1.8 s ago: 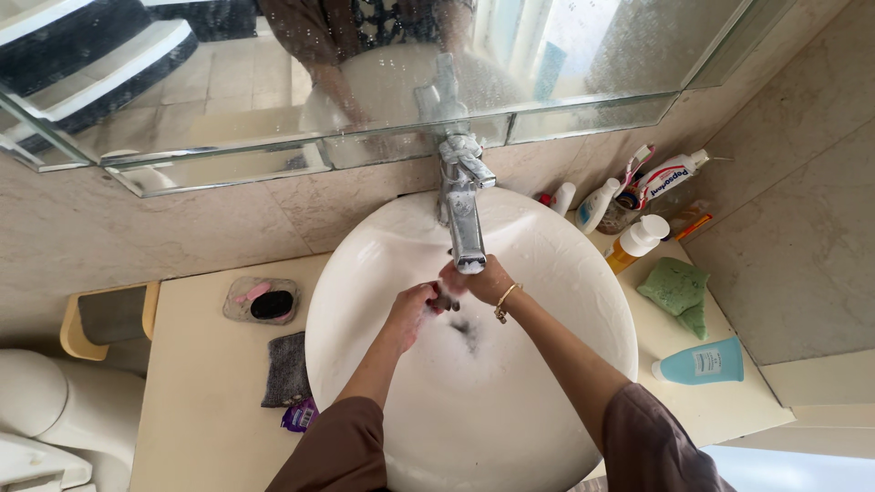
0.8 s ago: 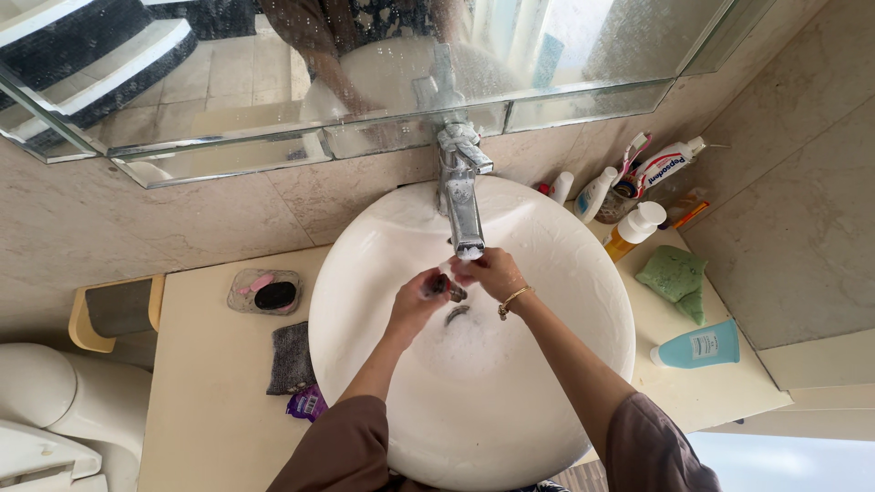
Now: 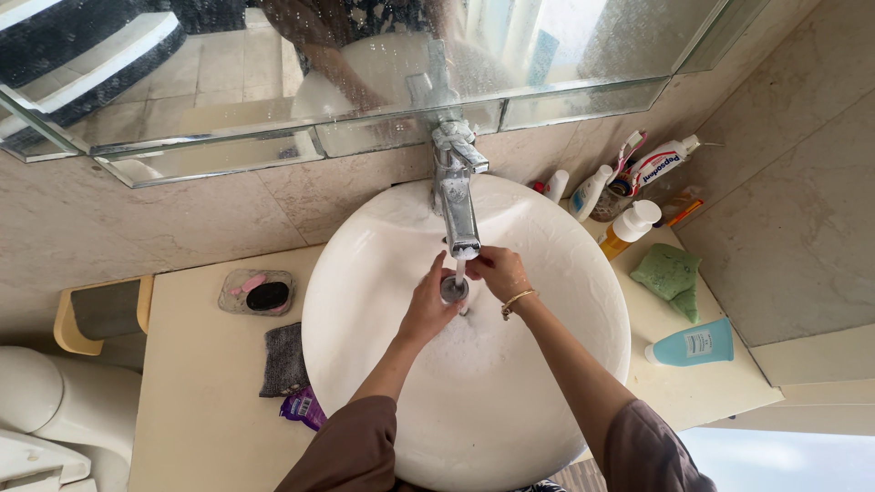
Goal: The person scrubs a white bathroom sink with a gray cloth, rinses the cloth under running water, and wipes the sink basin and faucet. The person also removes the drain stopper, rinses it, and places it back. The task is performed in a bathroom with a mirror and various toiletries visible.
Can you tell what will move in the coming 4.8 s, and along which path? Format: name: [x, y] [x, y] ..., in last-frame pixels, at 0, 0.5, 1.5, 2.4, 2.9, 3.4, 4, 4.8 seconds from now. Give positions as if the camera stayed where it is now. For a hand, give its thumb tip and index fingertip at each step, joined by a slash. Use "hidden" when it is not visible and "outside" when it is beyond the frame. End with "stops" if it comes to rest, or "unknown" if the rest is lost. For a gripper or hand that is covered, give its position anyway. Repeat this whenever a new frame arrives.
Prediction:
metal drain stopper with red seal: [454, 288] [427, 284] [437, 287] [437, 285] [434, 285] [432, 287] [467, 298] [305, 276]
left hand: [463, 302]/[442, 251] [432, 295]/[421, 268] [427, 289]/[428, 282] [446, 299]/[437, 264] [424, 278]/[441, 277] [420, 280]/[442, 283] [472, 312]/[479, 276] [324, 287]/[305, 266]
right hand: [475, 263]/[473, 266] [481, 275]/[474, 275] [469, 293]/[465, 285] [467, 291]/[456, 286] [479, 266]/[471, 261] [455, 256]/[464, 269] [505, 270]/[502, 263] [452, 319]/[466, 299]

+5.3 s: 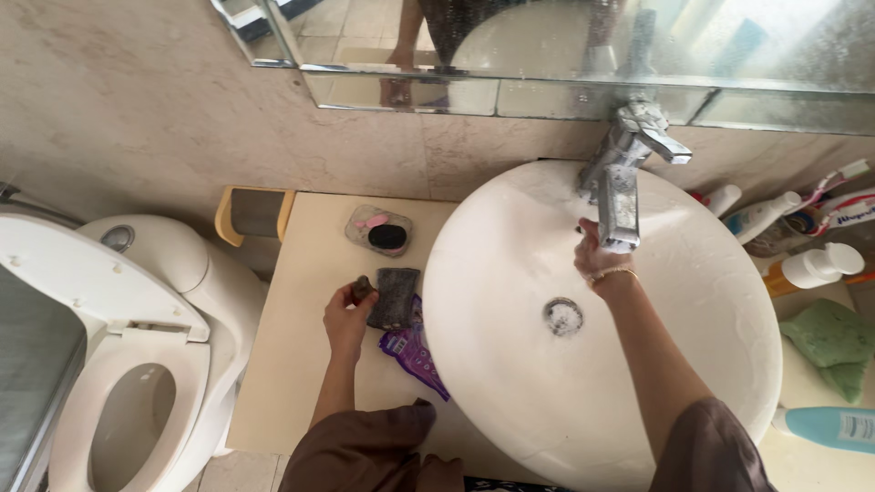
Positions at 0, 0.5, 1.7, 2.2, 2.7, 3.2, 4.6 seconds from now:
metal drain stopper with red seal: [361, 290] [350, 311] stops
gray scrubbing cloth: [394, 298] [394, 298] [408, 288] [493, 300] [570, 330] [545, 325] [578, 307]
left hand: [375, 296]/[360, 288] [361, 326]/[340, 307] [430, 307]/[401, 294] [496, 314]/[484, 294] [481, 292]/[466, 278] stops
right hand: [577, 224]/[581, 233] [647, 211]/[648, 218] [697, 301]/[721, 267] [543, 315]/[526, 305] [562, 341]/[574, 324] [559, 338]/[542, 319] [589, 312]/[582, 299]

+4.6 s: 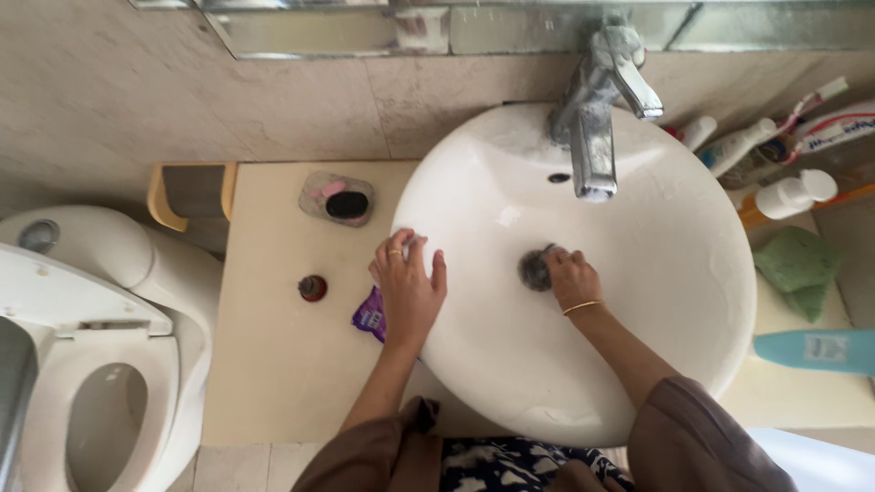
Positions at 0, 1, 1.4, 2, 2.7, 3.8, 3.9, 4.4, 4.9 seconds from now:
gray scrubbing cloth: [545, 267] [538, 280] [532, 294] [548, 280] [538, 276] [538, 278] [548, 274] [534, 277] [505, 309]
right hand: [556, 270]/[549, 258] [549, 291]/[544, 286] [545, 291]/[536, 285] [556, 290]/[547, 284] [546, 277]/[551, 268] [539, 287]/[548, 273] [544, 282]/[551, 272] [538, 285]/[544, 275] [503, 310]/[506, 297]

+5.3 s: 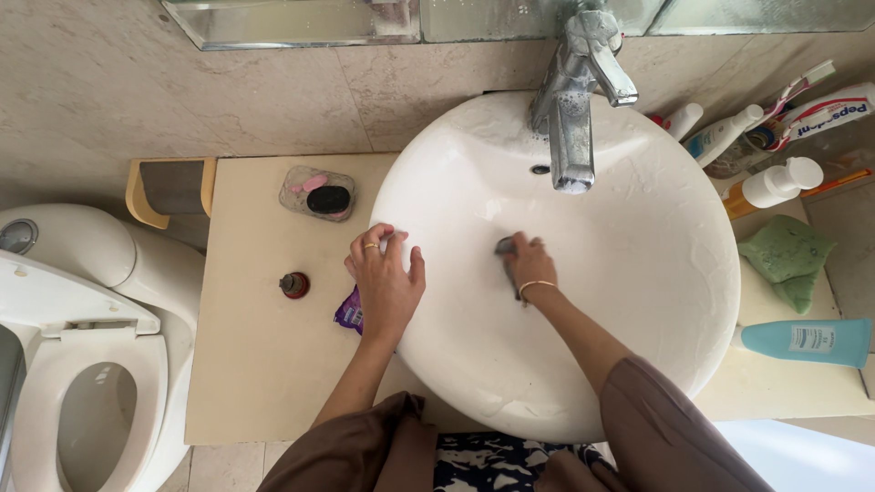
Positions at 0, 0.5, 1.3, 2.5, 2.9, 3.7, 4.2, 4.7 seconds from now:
gray scrubbing cloth: [509, 254] [520, 266] [541, 289] [580, 217] [538, 278] [523, 230] [553, 234] [542, 231]
left hand: [416, 252]/[404, 237] [415, 252]/[404, 239] [414, 251]/[402, 239] [415, 254]/[404, 241] [424, 250]/[413, 242] [540, 206]/[539, 203] [537, 188]/[530, 183] [522, 204]/[521, 195]
right hand: [512, 257]/[518, 245] [515, 271]/[514, 258] [531, 296]/[531, 285] [568, 233]/[563, 219] [525, 264]/[523, 260] [600, 94]/[602, 63] [577, 187]/[529, 206] [539, 189]/[523, 199]

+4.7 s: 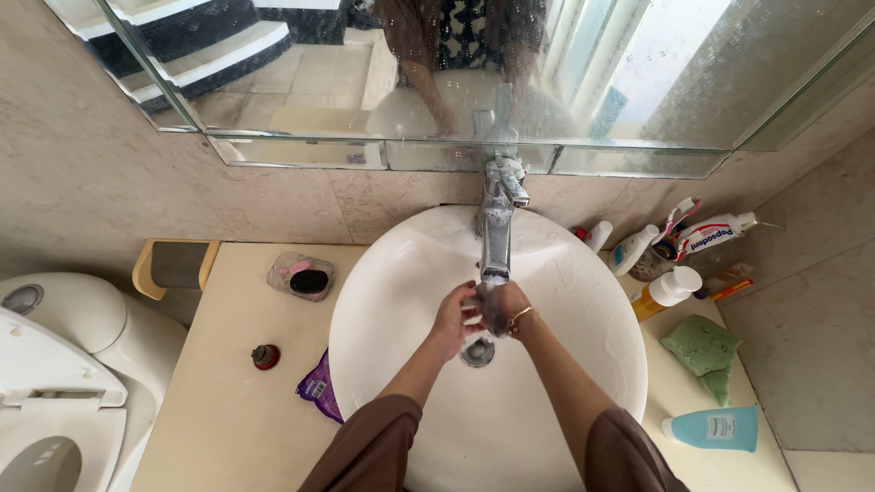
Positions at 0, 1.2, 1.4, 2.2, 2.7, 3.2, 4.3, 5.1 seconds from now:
gray scrubbing cloth: [492, 313] [486, 296] [488, 298] [485, 301] [459, 307] [272, 374] [289, 415] [289, 415]
left hand: [470, 288]/[473, 281] [400, 299]/[406, 295] [365, 315]/[373, 314] [405, 360]/[410, 351] [467, 306]/[442, 293] [286, 389]/[262, 381] [460, 305]/[480, 311] [487, 195]/[492, 202]
right hand: [489, 276]/[476, 285] [476, 267]/[476, 281] [480, 272]/[476, 283] [473, 257]/[479, 270] [475, 272]/[452, 279] [494, 278]/[485, 276] [494, 315]/[474, 319] [578, 145]/[552, 152]

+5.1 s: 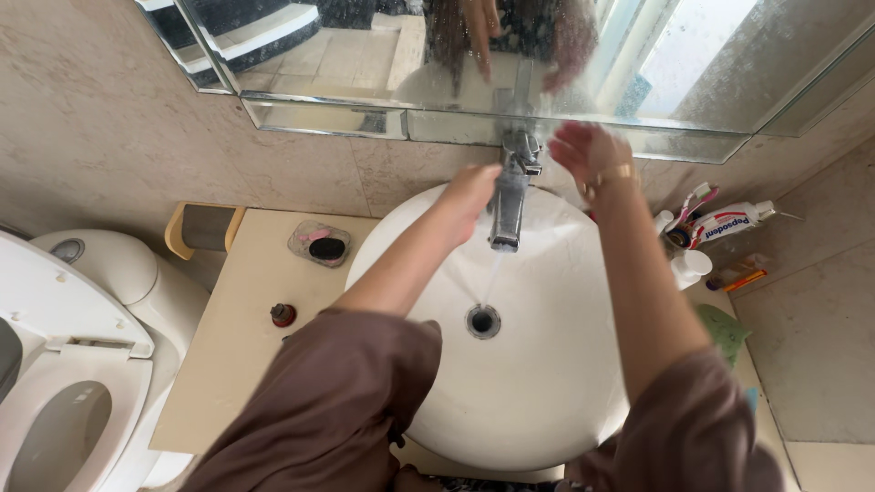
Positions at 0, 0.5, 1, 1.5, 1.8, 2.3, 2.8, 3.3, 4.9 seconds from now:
left hand: [498, 167]/[503, 175] [366, 255]/[378, 250] [378, 313]/[379, 302] [378, 312]/[380, 303] [379, 312]/[380, 303] [380, 312]/[382, 304] [378, 313]/[379, 304] [378, 313]/[379, 307] [492, 136]/[512, 144]
right hand: [590, 125]/[565, 131] [506, 255]/[500, 252] [571, 166]/[554, 167] [556, 195]/[536, 197] [498, 256]/[492, 253] [497, 203]/[515, 194] [484, 215]/[493, 226] [507, 259]/[499, 263] [515, 120]/[495, 117]

